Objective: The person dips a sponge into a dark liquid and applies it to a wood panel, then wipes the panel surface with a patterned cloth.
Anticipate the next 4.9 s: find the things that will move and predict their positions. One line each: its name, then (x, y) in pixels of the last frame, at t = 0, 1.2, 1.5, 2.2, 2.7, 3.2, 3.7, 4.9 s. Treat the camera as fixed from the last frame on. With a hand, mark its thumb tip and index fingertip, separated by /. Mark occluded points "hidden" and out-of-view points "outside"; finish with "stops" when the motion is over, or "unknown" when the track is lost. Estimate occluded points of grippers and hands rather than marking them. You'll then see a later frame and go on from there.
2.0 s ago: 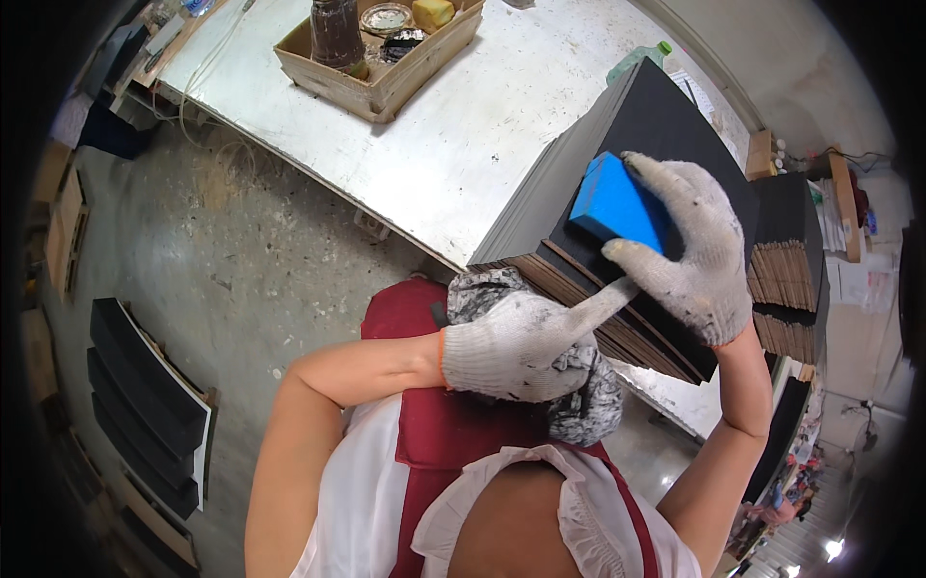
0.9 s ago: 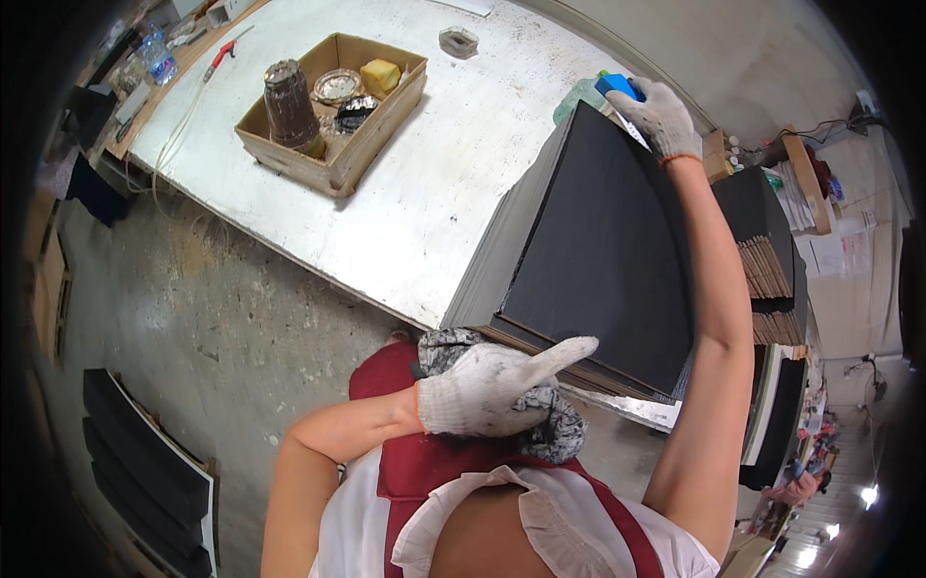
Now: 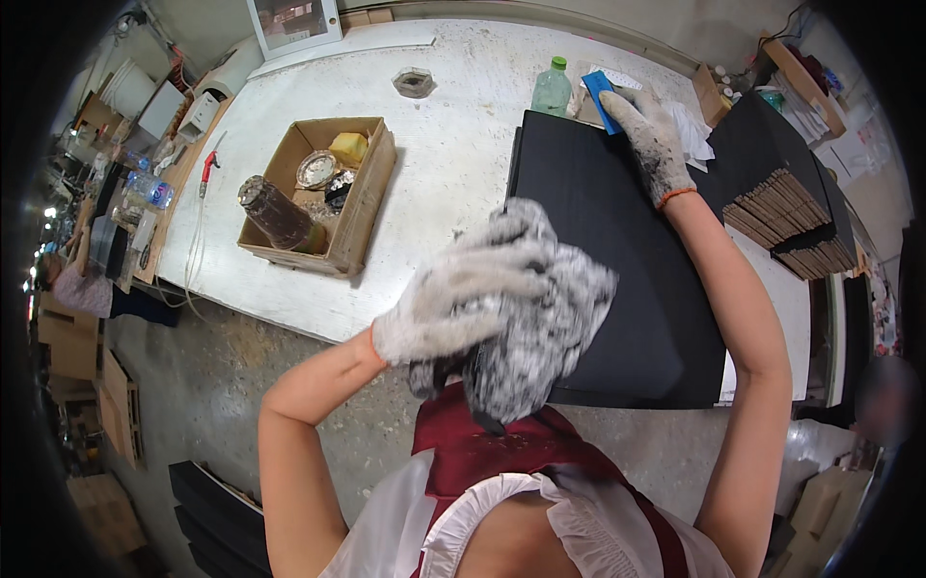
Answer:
blue sponge block with black pad: (602, 101) (628, 105) (599, 100) (608, 99) (608, 100) (613, 103) (614, 103) (620, 126)
black and white patterned cloth: (535, 321) (363, 276) (520, 268) (538, 233) (411, 298) (553, 126) (428, 401) (555, 312)
left hand: (502, 324)/(532, 289) (457, 271)/(467, 236) (519, 232)/(523, 211) (525, 207)/(528, 186) (462, 289)/(462, 252) (552, 103)/(547, 91) (445, 406)/(463, 396) (565, 297)/(585, 270)
right hand: (606, 97)/(614, 93) (634, 99)/(636, 101) (602, 96)/(612, 92) (612, 94)/(614, 91) (609, 96)/(614, 92) (617, 96)/(617, 95) (617, 96)/(622, 94) (616, 128)/(637, 126)

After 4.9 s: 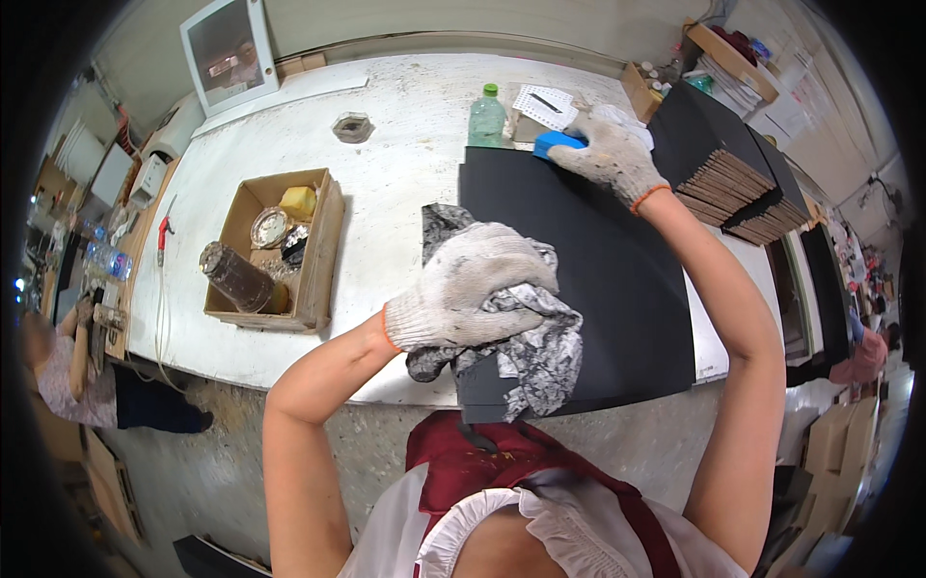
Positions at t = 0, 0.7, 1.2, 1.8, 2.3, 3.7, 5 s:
blue sponge block with black pad: (556, 144) (659, 180) (693, 316) (626, 406) (456, 406) (615, 156) (637, 159)
black and white patterned cloth: (524, 335) (516, 339) (510, 334) (526, 251) (501, 241) (587, 323) (492, 343)
left hand: (530, 320)/(544, 291) (522, 313)/(541, 279) (515, 312)/(531, 281) (514, 223)/(525, 198) (494, 219)/(508, 194) (639, 423)/(677, 417) (496, 282)/(515, 236)
right hand: (552, 148)/(572, 142) (663, 179)/(666, 176) (692, 331)/(701, 301) (613, 429)/(651, 378) (478, 429)/(482, 399) (625, 152)/(619, 142) (649, 154)/(637, 142)

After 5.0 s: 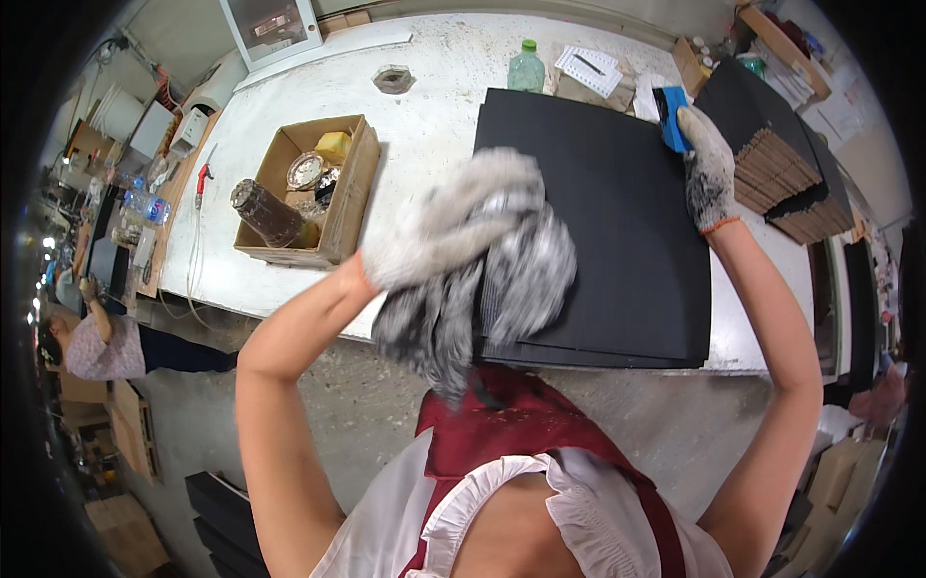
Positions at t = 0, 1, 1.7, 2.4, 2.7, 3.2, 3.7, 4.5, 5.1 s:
blue sponge block with black pad: (673, 118) (693, 120) (648, 114) (827, 51) (826, 240) (747, 275) (682, 262) (704, 263) (710, 266)
black and white patterned cloth: (499, 282) (434, 370) (410, 242) (355, 115) (439, 148) (462, 208) (552, 233) (613, 106) (542, 113)
black wood panel: (600, 231) (589, 220) (525, 231) (623, 60) (648, 272) (602, 240) stops
left hand: (508, 219)/(532, 175) (431, 369)/(466, 310) (416, 149)/(445, 154) (512, 19)/outside (442, 290)/(534, 241) (438, 265)/(503, 232) (509, 254)/(549, 212) (610, 45)/(602, 10) (514, 105)/(565, 73)
right hand: (684, 113)/(674, 103) (701, 114)/(691, 107) (656, 105)/(650, 106) (831, 59)/(804, 48) (849, 278)/(812, 210) (765, 285)/(757, 235) (680, 289)/(710, 234) (711, 280)/(723, 239) (712, 286)/(726, 244)

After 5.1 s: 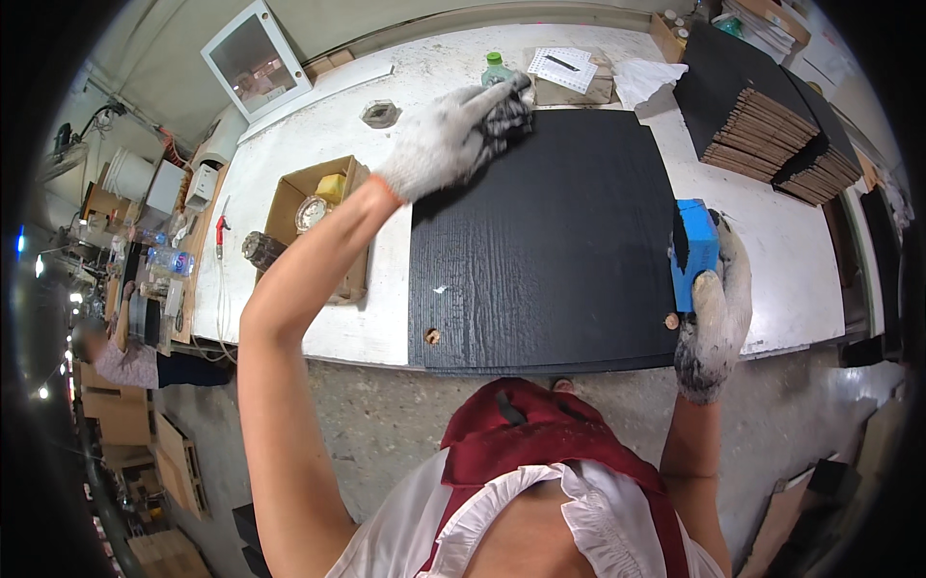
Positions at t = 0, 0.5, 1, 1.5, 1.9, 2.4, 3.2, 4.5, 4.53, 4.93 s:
blue sponge block with black pad: (693, 251) (713, 257) (754, 267) (742, 258) (749, 257) (443, 315) (463, 79) (650, 120) (651, 126) (706, 337)
black and white patterned cloth: (499, 127) (506, 209) (654, 290) (584, 121) (599, 341) (637, 372) (604, 326) (602, 366) stops
left hand: (471, 126)/(512, 82) (483, 234)/(528, 210) (603, 335)/(671, 332) (561, 131)/(602, 114) (557, 416)/(611, 393) (585, 404)/(604, 395) (594, 412)/(623, 385) (536, 419)/(590, 408) stops
right hand: (695, 273)/(711, 224) (719, 267)/(720, 226) (764, 284)/(764, 246) (754, 275)/(751, 234) (765, 284)/(757, 240) (471, 338)/(428, 270) (459, 92)/(463, 64) (650, 125)/(661, 110) (654, 134)/(664, 116) (708, 365)/(723, 315)

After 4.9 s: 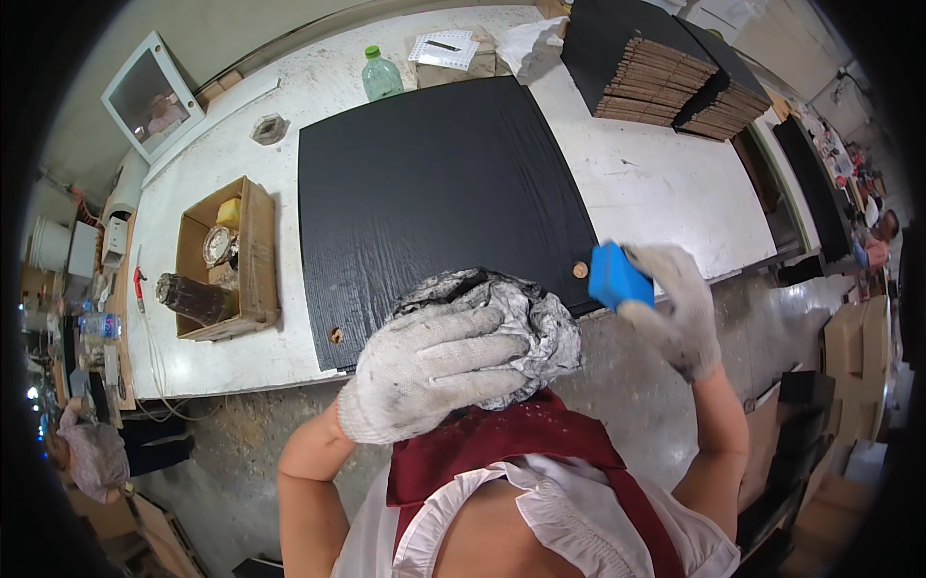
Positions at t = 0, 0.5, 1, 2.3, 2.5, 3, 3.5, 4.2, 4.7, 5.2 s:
blue sponge block with black pad: (619, 277) (496, 339) (347, 365) (603, 289) (615, 294) (365, 355) (526, 101) (443, 119) (473, 103) (486, 108)
black and white patterned cloth: (514, 325) (357, 206) (363, 194) (350, 205) (371, 195) (367, 194) (386, 222) (561, 322) (359, 342) (353, 297)
left hand: (461, 398)/(507, 374) (329, 232)/(346, 188) (322, 235)/(344, 181) (320, 238)/(334, 186) (332, 230)/(356, 179) (338, 226)/(360, 179) (348, 245)/(383, 221) (501, 367)/(559, 376) (319, 392)/(352, 351) (317, 336)/(338, 286)
right hand: (629, 305)/(632, 251) (509, 379)/(510, 306) (394, 387)/(368, 349) (617, 319)/(620, 258) (619, 339)/(628, 262) (392, 382)/(356, 323) (555, 99)/(534, 87) (448, 126)/(440, 100) (476, 107)/(480, 82) (492, 103)/(494, 89)

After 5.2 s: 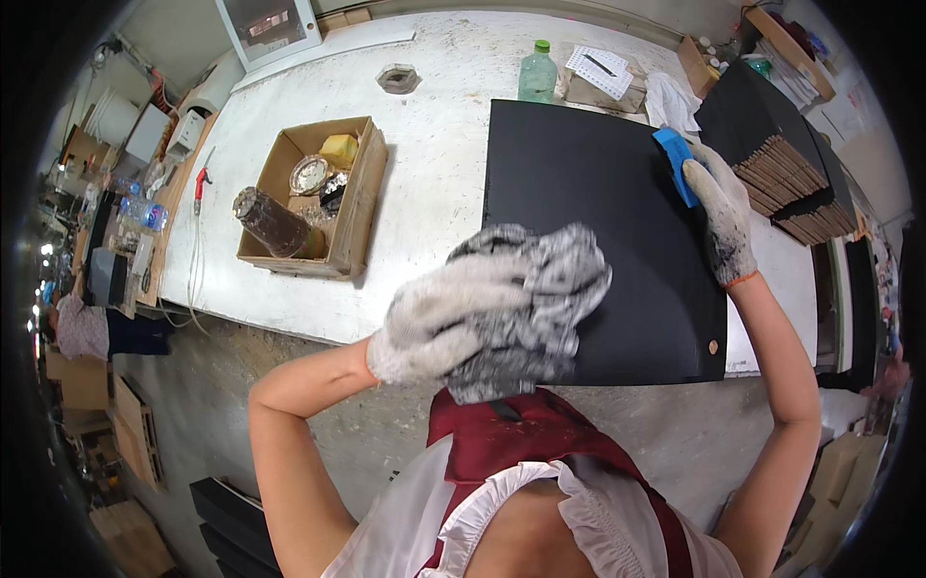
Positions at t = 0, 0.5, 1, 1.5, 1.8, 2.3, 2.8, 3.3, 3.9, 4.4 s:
blue sponge block with black pad: (676, 165) (685, 162) (684, 169) (683, 169) (684, 174) (687, 171) (688, 170) (681, 173) (721, 150) (718, 136)
black and white patterned cloth: (532, 303) (543, 154) (517, 129) (532, 131) (524, 331) (538, 153) (566, 365) (425, 292) (569, 252) (696, 347)
black wood panel: (608, 238) (599, 258) (606, 273) (595, 270) (595, 219) (597, 271) (590, 220) (600, 261) (639, 280) (633, 207)
left hand: (473, 329)/(519, 286) (500, 179)/(533, 143) (478, 155)/(506, 113) (495, 156)/(527, 121) (470, 348)/(520, 326) (508, 186)/(540, 148) (510, 402)/(564, 391) (378, 331)/(425, 291) (574, 238)/(624, 214) (675, 338)/(716, 344)
right hand: (690, 166)/(682, 148) (695, 159)/(686, 146) (694, 169)/(686, 150) (693, 168)/(682, 148) (694, 175)/(686, 154) (694, 172)/(686, 150) (696, 172)/(687, 150) (693, 173)/(686, 150) (742, 148)/(721, 132) (740, 137)/(722, 125)

